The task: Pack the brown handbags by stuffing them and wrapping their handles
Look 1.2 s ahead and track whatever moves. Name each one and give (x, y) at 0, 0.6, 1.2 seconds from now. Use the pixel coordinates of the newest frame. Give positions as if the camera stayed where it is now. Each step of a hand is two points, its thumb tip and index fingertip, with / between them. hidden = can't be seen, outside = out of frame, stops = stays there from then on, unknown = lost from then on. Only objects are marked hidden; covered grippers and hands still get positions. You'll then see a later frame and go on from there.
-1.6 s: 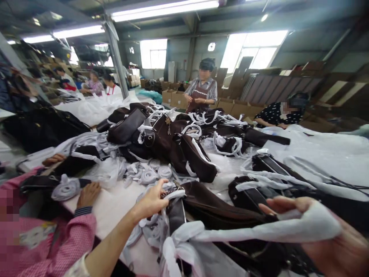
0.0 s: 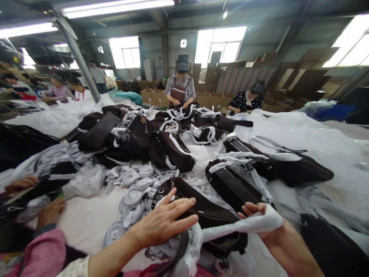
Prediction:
brown handbag with white-wrapped handles: (199, 219) (200, 218) (203, 213)
left hand: (180, 223)/(197, 222) (187, 198)/(187, 199) (199, 223)/(204, 221)
right hand: (266, 208)/(259, 208) (260, 205)/(252, 210) (258, 191)/(258, 192)

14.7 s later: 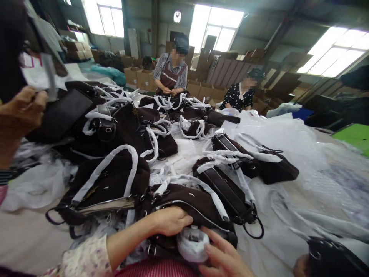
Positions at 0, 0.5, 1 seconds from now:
brown handbag with white-wrapped handles: (187, 219) (187, 223) (191, 227)
coiled white-wrapped shoulder strap: (193, 244) (183, 243) (183, 243)
left hand: (191, 220)/(188, 232) (165, 218)/(170, 223) (159, 227)/(158, 227)
right hand: (205, 243)/(200, 229) (217, 242)/(212, 236) (187, 243)/(181, 238)

